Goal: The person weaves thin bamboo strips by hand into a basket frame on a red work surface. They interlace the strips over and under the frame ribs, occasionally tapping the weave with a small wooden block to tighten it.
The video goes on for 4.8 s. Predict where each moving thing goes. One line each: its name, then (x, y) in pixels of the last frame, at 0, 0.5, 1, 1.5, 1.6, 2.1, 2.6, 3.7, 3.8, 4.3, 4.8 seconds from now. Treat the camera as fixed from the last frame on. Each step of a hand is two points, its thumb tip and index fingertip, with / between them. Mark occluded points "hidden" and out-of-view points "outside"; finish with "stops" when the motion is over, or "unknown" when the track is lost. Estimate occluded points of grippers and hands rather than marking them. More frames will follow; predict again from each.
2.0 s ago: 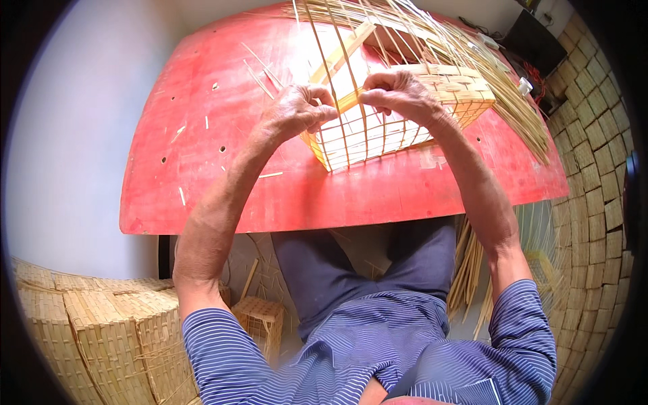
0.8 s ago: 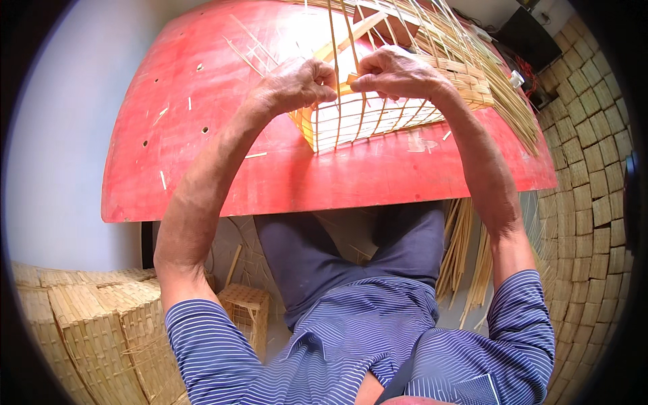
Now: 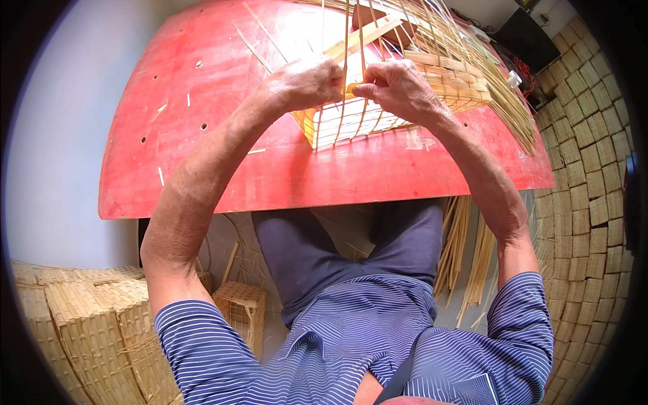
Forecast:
partly woven bamboo basket frame: (383, 99) (384, 96) (389, 98) (392, 99) (394, 98) (396, 94) (409, 94) (401, 89) (400, 89) (400, 91) (396, 93)
left hand: (337, 96)/(329, 94) (339, 102)/(334, 97) (335, 100)/(331, 96) (328, 100)/(338, 79) (324, 96)/(336, 74) (335, 83)/(327, 78) (340, 74)/(328, 81) (343, 78)/(333, 71) (343, 78)/(330, 71) (353, 66)/(334, 71) (346, 59)/(336, 69)
right hand: (355, 89)/(372, 91) (356, 92)/(378, 95) (354, 90)/(350, 78) (347, 98)/(354, 92) (345, 101)/(353, 92) (345, 106)/(348, 92) (337, 88)/(342, 88) (349, 73)/(357, 79) (352, 76)/(359, 81) (353, 80)/(359, 86) (357, 79)/(360, 86)

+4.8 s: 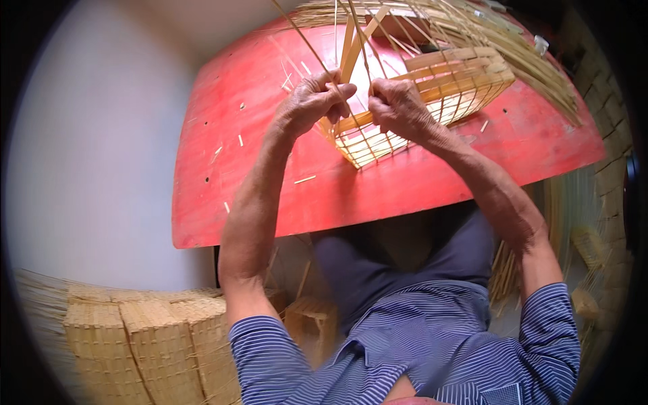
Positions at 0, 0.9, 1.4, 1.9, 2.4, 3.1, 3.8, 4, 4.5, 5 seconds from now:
partly woven bamboo basket frame: (411, 102) (418, 103) (420, 102) (415, 102) (416, 104) (413, 106) (422, 105) (434, 102) stops
left hand: (353, 85)/(350, 96) (329, 100)/(329, 92) (355, 94)/(346, 80) (365, 123)/(357, 85) (359, 123)/(347, 86) (345, 146)/(344, 116) (339, 141)/(337, 111) (363, 131)/(360, 99) (410, 102)/(407, 98) (413, 101)/(409, 98)
right hand: (371, 99)/(377, 105) (365, 97)/(369, 105) (368, 97)/(372, 103) (380, 52)/(383, 64) (401, 78)/(416, 88) (424, 90)/(438, 94) (418, 88)/(424, 92) (422, 90)/(425, 94) (414, 62)/(414, 67) (414, 80)/(405, 80)

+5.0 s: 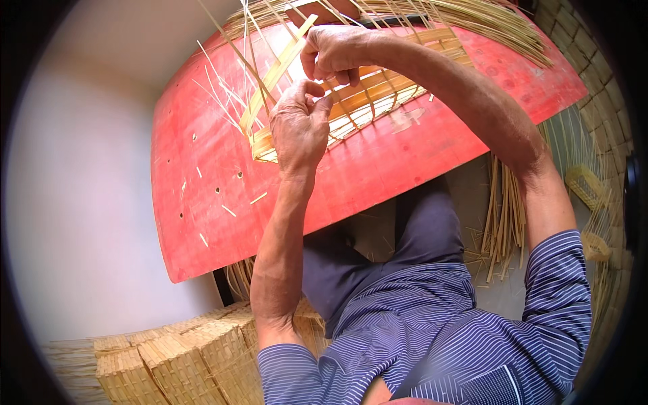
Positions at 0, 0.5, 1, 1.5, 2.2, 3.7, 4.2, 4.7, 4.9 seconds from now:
partly woven bamboo basket frame: (356, 95) (355, 96) (357, 98) (358, 98) (335, 99) (354, 138) (350, 147) (353, 146) (356, 143)
left hand: (327, 99)/(322, 98) (321, 101)/(319, 99) (325, 99)/(322, 99) (326, 95)/(322, 92) (286, 152)/(270, 110) (300, 192)/(275, 157) (299, 204)/(285, 169) (293, 195)/(278, 164) (285, 178)/(267, 147)
right hand: (323, 76)/(316, 78) (318, 76)/(313, 77) (320, 74)/(312, 77) (323, 71)/(315, 74) (287, 95)/(286, 80) (314, 146)/(327, 137) (316, 149)/(329, 140) (312, 144)/(324, 135) (309, 147)/(313, 141)

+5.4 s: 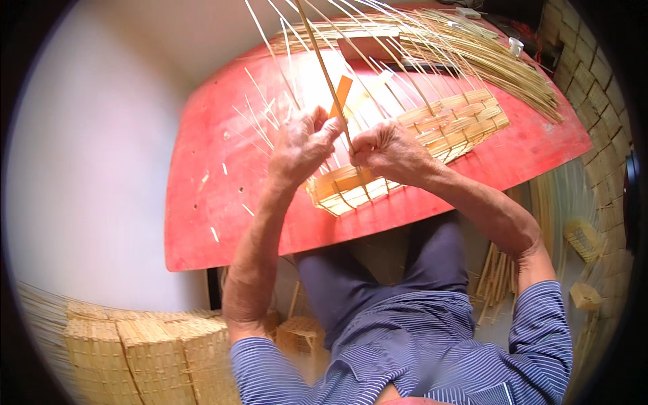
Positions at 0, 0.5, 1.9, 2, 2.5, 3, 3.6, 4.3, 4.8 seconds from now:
partly woven bamboo basket frame: (403, 150) (413, 148) (422, 156) (421, 154) (406, 155) (403, 159) (409, 156) (411, 145) (410, 140)
left hand: (341, 119)/(332, 129) (343, 134)/(331, 132) (371, 171)/(349, 121) (373, 169)/(353, 120) (378, 169)/(365, 129) (379, 165)/(365, 139) (375, 157)/(368, 127) (382, 180)/(374, 134) (376, 182)/(368, 148)
right hand: (359, 158)/(359, 161) (358, 133)/(356, 139) (402, 119)/(400, 112) (393, 134)/(392, 124) (384, 122)/(395, 129) (391, 118)/(401, 127) (387, 130)/(402, 135) (394, 150)/(394, 126) (401, 171)/(387, 131)

